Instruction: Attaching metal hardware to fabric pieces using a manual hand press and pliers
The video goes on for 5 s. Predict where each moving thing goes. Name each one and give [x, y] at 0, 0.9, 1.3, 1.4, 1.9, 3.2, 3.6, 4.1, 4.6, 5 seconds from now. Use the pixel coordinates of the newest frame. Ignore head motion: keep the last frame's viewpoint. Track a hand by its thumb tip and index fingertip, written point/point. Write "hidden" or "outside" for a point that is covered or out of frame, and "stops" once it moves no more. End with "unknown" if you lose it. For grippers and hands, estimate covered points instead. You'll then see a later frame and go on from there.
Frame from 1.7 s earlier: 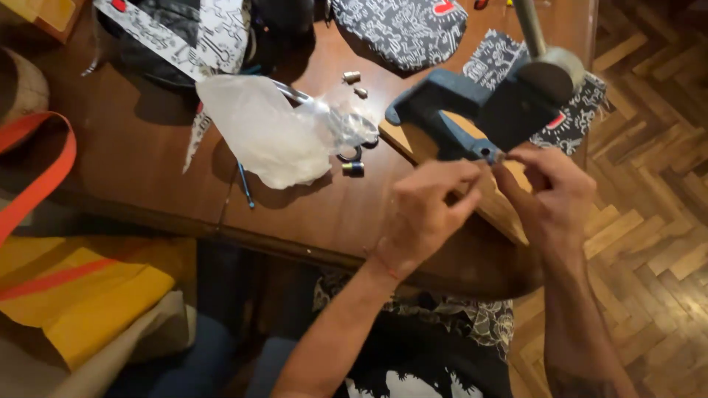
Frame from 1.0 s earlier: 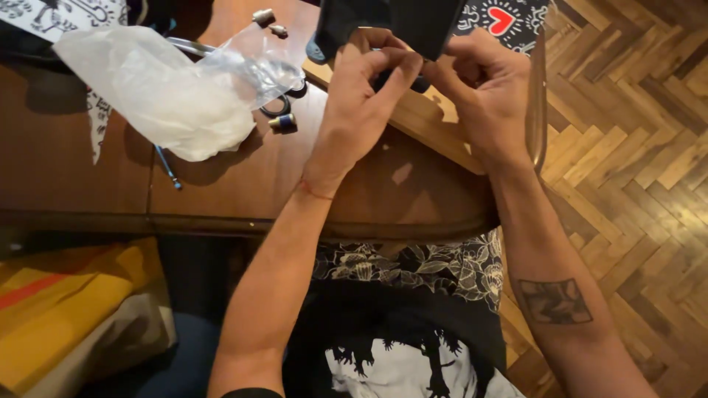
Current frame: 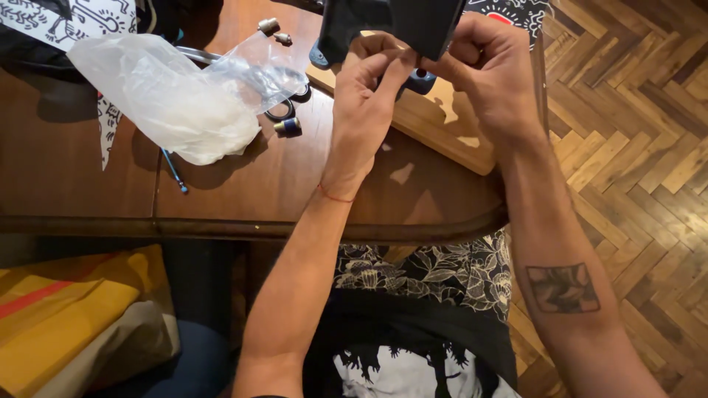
brass die with blue band: hidden hidden hidden hidden hidden [473, 23] [497, 7] [468, 61] [504, 88] [478, 103]
left hand: [410, 52]/[424, 59] [392, 38]/[419, 47] [385, 39]/[403, 41] [385, 38]/[405, 40] [385, 42]/[424, 42] [387, 53]/[416, 82] [378, 59]/[409, 83] [421, 62]/[413, 72] [320, 129]/[305, 97] [296, 137]/[283, 108]
right hand: [417, 54]/[429, 49] [418, 53]/[421, 31] [427, 61]/[416, 34] [425, 78]/[416, 38] [422, 73]/[439, 40] [427, 74]/outside [449, 61]/outside [472, 81]/[450, 41] [523, 73]/[506, 86] [483, 117]/[479, 79]

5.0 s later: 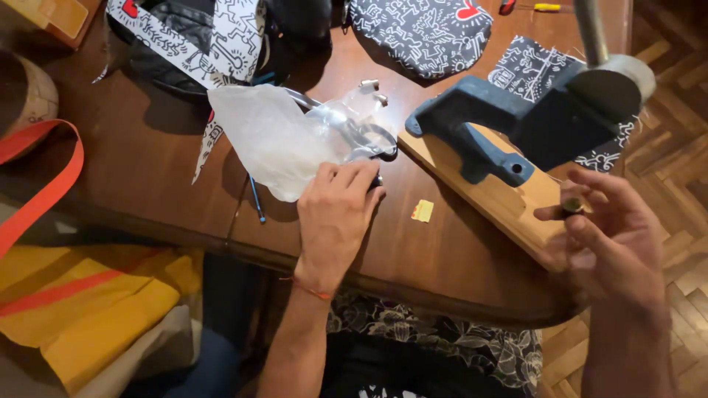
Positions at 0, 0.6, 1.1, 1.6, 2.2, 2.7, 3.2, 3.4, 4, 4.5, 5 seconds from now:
brass die with blue band: [572, 207] [469, 235] [463, 244] [458, 244] [474, 234] [477, 234] [552, 214] [552, 209] [518, 166] [515, 164] [519, 157]
silver die with blue band: [376, 180] [438, 238] [447, 250] [440, 252] [425, 239] [425, 238] [386, 230] [388, 234] [376, 228] hidden hidden
left hand: [380, 193]/[378, 167] [446, 248]/[436, 226] [453, 252]/[448, 240] [449, 261]/[438, 240] [418, 248]/[428, 217] [421, 252]/[415, 235] [378, 240]/[380, 223] [379, 244]/[381, 226] [376, 239]/[372, 225] [385, 176]/[375, 153] [368, 119]/[370, 130]
right hand: [576, 222]/[576, 184] [464, 255]/[474, 235] [464, 269]/[472, 248] [461, 270]/[468, 247] [484, 250]/[479, 226] [486, 258]/[495, 238] [564, 224]/[552, 210] [562, 212]/[545, 204] [528, 176]/[547, 158] [515, 180]/[534, 163] [509, 190]/[529, 166]

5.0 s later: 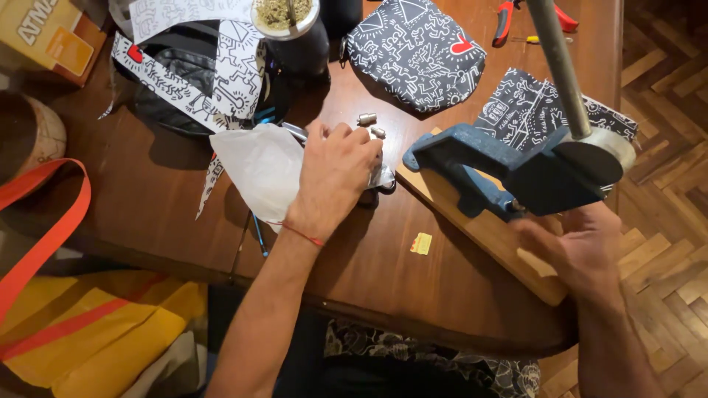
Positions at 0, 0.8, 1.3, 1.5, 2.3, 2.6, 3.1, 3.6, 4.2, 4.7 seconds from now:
white plastic bag of snaps: [263, 171] [299, 196] [344, 245] [342, 245] [358, 245] [349, 236] [349, 232] [344, 235] [339, 234] [338, 227]
left hand: [369, 151]/[371, 161] [278, 187]/[284, 183] [302, 273]/[308, 279] [317, 282]/[319, 276] [365, 335]/[339, 294] [347, 274]/[316, 282] [305, 246]/[308, 264] [302, 244]/[309, 237] [302, 241]/[300, 256] [312, 232]/[303, 233]
right hand: [508, 222]/[528, 199] [464, 315]/[439, 294] [370, 260]/[366, 247] [342, 298]/[342, 265] [364, 253]/[366, 253] [365, 270]/[355, 245] [350, 265]/[346, 231] [346, 262]/[343, 227] [335, 235]/[346, 231] [338, 228]/[344, 222]

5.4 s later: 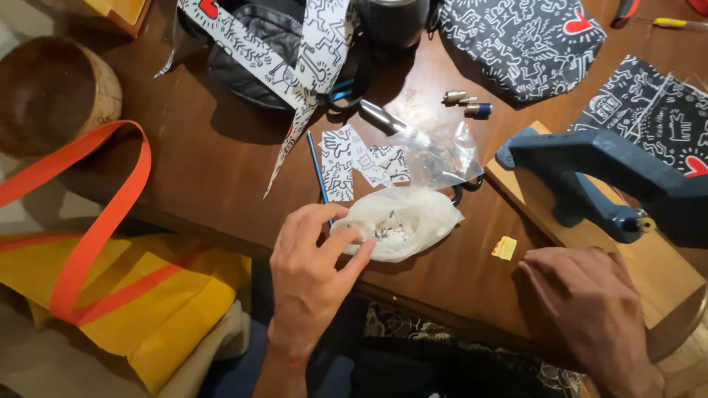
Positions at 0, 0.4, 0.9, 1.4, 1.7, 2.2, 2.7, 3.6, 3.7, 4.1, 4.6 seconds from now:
white plastic bag of snaps: [400, 223] [400, 220] [386, 214] [381, 218] [382, 222] [388, 222] [396, 227] [399, 231] [397, 234] [402, 229] [395, 223]
left hand: [372, 236]/[356, 234] [377, 223]/[356, 219] [366, 228]/[365, 225] [371, 222]/[360, 205] [380, 236]/[379, 207] [365, 227]/[365, 217] [370, 234]/[367, 235] [373, 250]/[362, 235] [359, 247]/[348, 235] [376, 257]/[372, 256] [341, 226]/[334, 218]
right hand: [527, 267]/[529, 259] [518, 268]/[523, 252] [377, 232]/[384, 211] [386, 222]/[393, 222] [388, 226]/[388, 224] [397, 227]/[394, 226] [410, 220]/[404, 212] [408, 244]/[427, 231] [419, 238]/[438, 225] [397, 250]/[395, 248] [389, 243]/[376, 232]

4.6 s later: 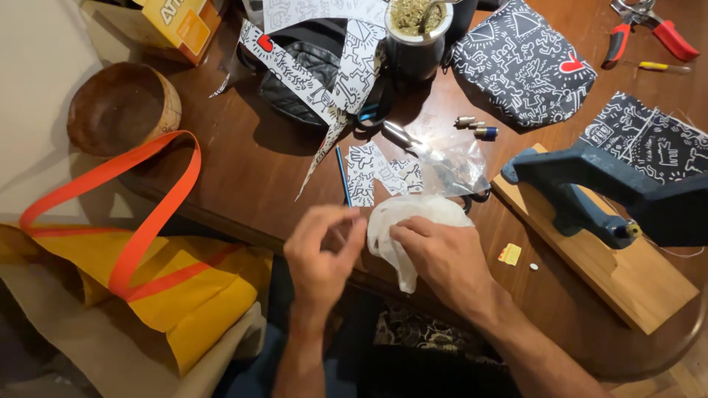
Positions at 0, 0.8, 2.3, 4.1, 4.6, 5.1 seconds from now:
rectangular white patterned fabric scrap: [361, 175] [361, 175] [361, 175] [506, 283] [501, 274] [502, 269]
yellow seam ripper: [659, 66] [659, 66] [659, 66] hidden [557, 297] [541, 292]
small white snap piece: hidden [607, 301] [514, 271] stops
left hand: [367, 219]/[361, 212] [525, 266]/[525, 267] [355, 170]/[354, 145] [491, 272]/[481, 260] [485, 273]/[480, 264] [484, 268]/[483, 258]
right hand: [406, 243]/[395, 233] [603, 299]/[616, 299] [523, 274]/[517, 264] unknown

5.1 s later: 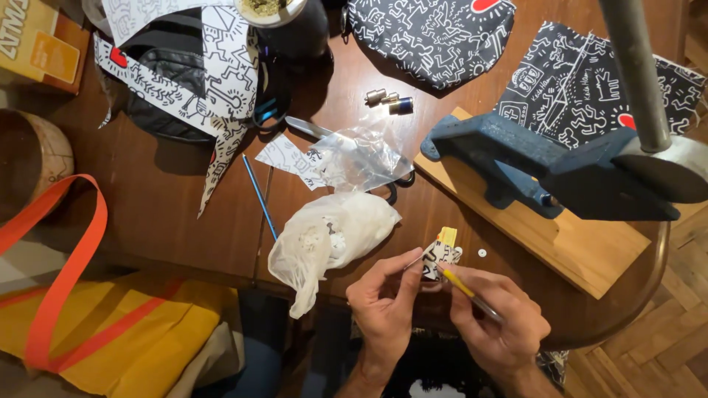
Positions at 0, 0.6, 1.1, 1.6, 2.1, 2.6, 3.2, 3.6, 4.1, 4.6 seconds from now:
rectangular white patterned fabric scrap: [438, 261] [441, 253] [423, 256] [417, 248] [422, 257] [428, 249] [396, 257] [403, 305] [391, 267] [407, 255]
yellow seam ripper: [467, 291] [443, 284] [470, 294] [468, 295] [462, 297] [442, 286] [466, 291] [348, 169] stops
left hand: [419, 263]/[419, 251] [414, 262]/[411, 249] [400, 257]/[391, 236] [419, 261]/[376, 225] [417, 261]/[406, 254] [415, 259]/[400, 275] [390, 261]/[379, 255] [382, 309]/[387, 303] [374, 278]/[374, 279] [391, 260]/[384, 253]
right hand: [453, 291]/[460, 274] [437, 291]/[446, 281] [457, 288]/[462, 275] [458, 290]/[468, 285] [450, 292]/[453, 277] [435, 290]/[445, 281] [461, 293]/[465, 289] [355, 174]/[357, 162] [472, 250]/[464, 236] [457, 311]/[455, 278]

